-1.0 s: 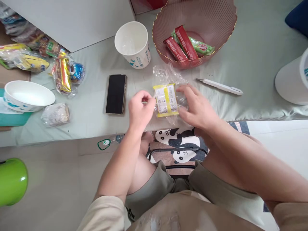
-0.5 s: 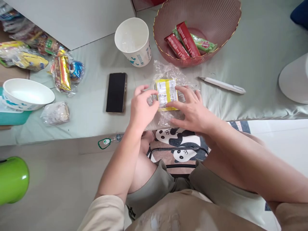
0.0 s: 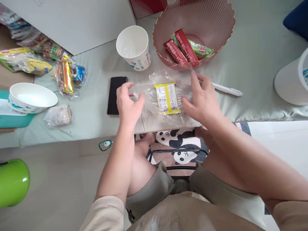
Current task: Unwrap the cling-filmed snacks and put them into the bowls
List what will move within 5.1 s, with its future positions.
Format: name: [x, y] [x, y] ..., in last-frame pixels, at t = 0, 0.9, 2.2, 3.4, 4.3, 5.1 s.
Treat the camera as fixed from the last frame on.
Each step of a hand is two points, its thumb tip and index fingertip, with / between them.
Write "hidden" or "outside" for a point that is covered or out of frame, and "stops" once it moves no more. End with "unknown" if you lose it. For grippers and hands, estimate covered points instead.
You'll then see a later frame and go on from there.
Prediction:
yellow snack packet: [167, 99] [167, 99] [164, 99] [190, 37] stops
clear cling film sheet: [166, 99] [160, 95] [161, 93] [172, 114] [175, 117] [180, 101]
left hand: [141, 95]/[134, 86] [115, 83]/[116, 88] [153, 114]/[154, 96] [160, 125]/[161, 101] [161, 123]/[164, 100] [149, 110]/[149, 88]
right hand: [183, 97]/[186, 74] [187, 101]/[182, 87] [164, 115]/[161, 99] [182, 107]/[183, 88] [184, 93]/[182, 93] [216, 71]/[212, 74]

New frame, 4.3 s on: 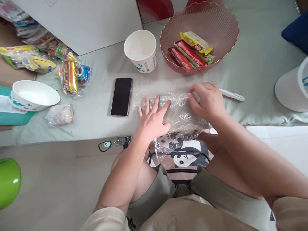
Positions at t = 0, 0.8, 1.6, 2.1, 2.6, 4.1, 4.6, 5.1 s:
clear cling film sheet: [179, 119] [185, 103] [175, 109] [173, 99] [176, 95] [182, 97] [181, 105] [187, 109]
left hand: [164, 124]/[169, 102] [154, 111]/[155, 90] [137, 78]/[139, 84] [124, 77]/[126, 83] [125, 78]/[130, 79] [127, 80]/[134, 92] [140, 97]/[136, 104] [155, 117]/[151, 120]
right hand: [190, 95]/[187, 96] [223, 76]/[218, 78] [221, 95]/[210, 79] [207, 88]/[208, 84] [204, 88]/[206, 87] [219, 84]/[225, 89] [213, 86]/[216, 91] [226, 90]/[231, 71]

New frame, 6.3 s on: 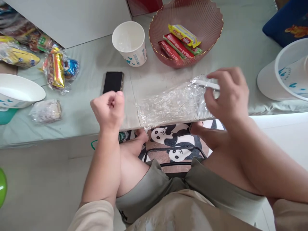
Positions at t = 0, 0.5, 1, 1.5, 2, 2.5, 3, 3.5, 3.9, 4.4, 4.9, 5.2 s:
clear cling film sheet: [174, 105] [172, 108] [177, 100] [179, 103] [170, 120] [177, 97] [170, 102] [171, 105] [174, 105] [168, 100] [167, 99] [164, 98]
right hand: [204, 95]/[198, 81] [180, 114]/[169, 100] [167, 122]/[161, 104] [167, 117]/[165, 112] [170, 140]/[168, 141] [181, 101]/[180, 103] [180, 103]/[182, 87] [179, 110]/[178, 94] [174, 120]/[170, 120] [181, 106]/[177, 99] [177, 91]/[178, 81] [159, 120]/[159, 103]

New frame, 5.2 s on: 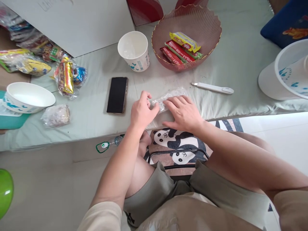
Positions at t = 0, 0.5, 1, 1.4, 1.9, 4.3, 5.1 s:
clear cling film sheet: [167, 100] [174, 113] [176, 109] [162, 95] [125, 29] hidden [138, 54]
bundle of red and gold snack bars: [65, 78] [65, 78] [65, 78] [65, 78] [65, 78] [72, 54] [161, 92]
left hand: [155, 105]/[152, 101] [164, 123]/[170, 102] [176, 114]/[171, 111] [166, 105]/[156, 94] [135, 90]/[130, 87] [57, 94]/[66, 102] [161, 85]/[160, 85]
right hand: [163, 122]/[162, 105] [173, 120]/[172, 120] [176, 111]/[176, 111] [165, 104]/[176, 96] [140, 43]/[143, 40] [65, 79]/[80, 71] [179, 91]/[179, 91]

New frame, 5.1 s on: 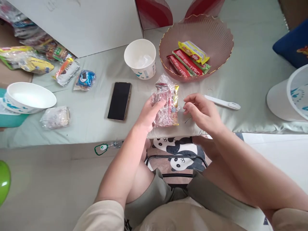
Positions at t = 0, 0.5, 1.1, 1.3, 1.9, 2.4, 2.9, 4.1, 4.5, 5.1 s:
white utility knife: [221, 103] [212, 96] [192, 105] [186, 107] [190, 97] [177, 116] [187, 103] [206, 103] stops
bundle of red and gold snack bars: [167, 105] [164, 105] [175, 117] [178, 117] [169, 105] [165, 98] hidden hidden [164, 106] [163, 116]
left hand: [167, 98]/[165, 96] [162, 105]/[153, 85] [181, 118]/[172, 93] [182, 113]/[181, 105] [170, 112]/[171, 104] [167, 109]/[166, 103] unknown
right hand: [185, 104]/[184, 103] [212, 104]/[214, 103] [181, 110]/[180, 113] [178, 112]/[174, 111] [182, 106]/[182, 109] [172, 116]/[173, 125] [186, 109]/[187, 113] [181, 136]/[168, 128] [171, 122]/[175, 120] [167, 122]/[171, 111]

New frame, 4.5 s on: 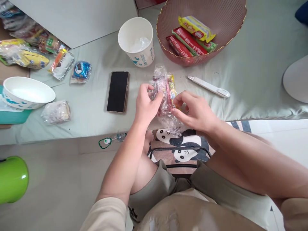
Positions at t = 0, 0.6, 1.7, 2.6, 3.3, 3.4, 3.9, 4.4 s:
bundle of red and gold snack bars: [164, 94] [162, 103] [162, 98] [162, 96] [161, 95] [161, 95] [164, 94] [162, 93]
clear cling film sheet: [169, 119] [162, 117] [159, 95] [164, 100] [155, 98] [159, 99] [162, 103] [157, 104]
left hand: [163, 92]/[154, 90] [159, 93]/[161, 86] [136, 97]/[134, 97] [159, 102]/[159, 85] [136, 105]/[136, 111] [148, 103]/[148, 108] [157, 108]/[161, 97] [149, 119]/[145, 100]
right hand: [171, 110]/[177, 108] [168, 108]/[171, 97] [177, 108]/[179, 111] [175, 103]/[165, 85] [175, 103]/[165, 87] [175, 103]/[165, 88] [159, 104]/[165, 84] [164, 104]/[166, 81]

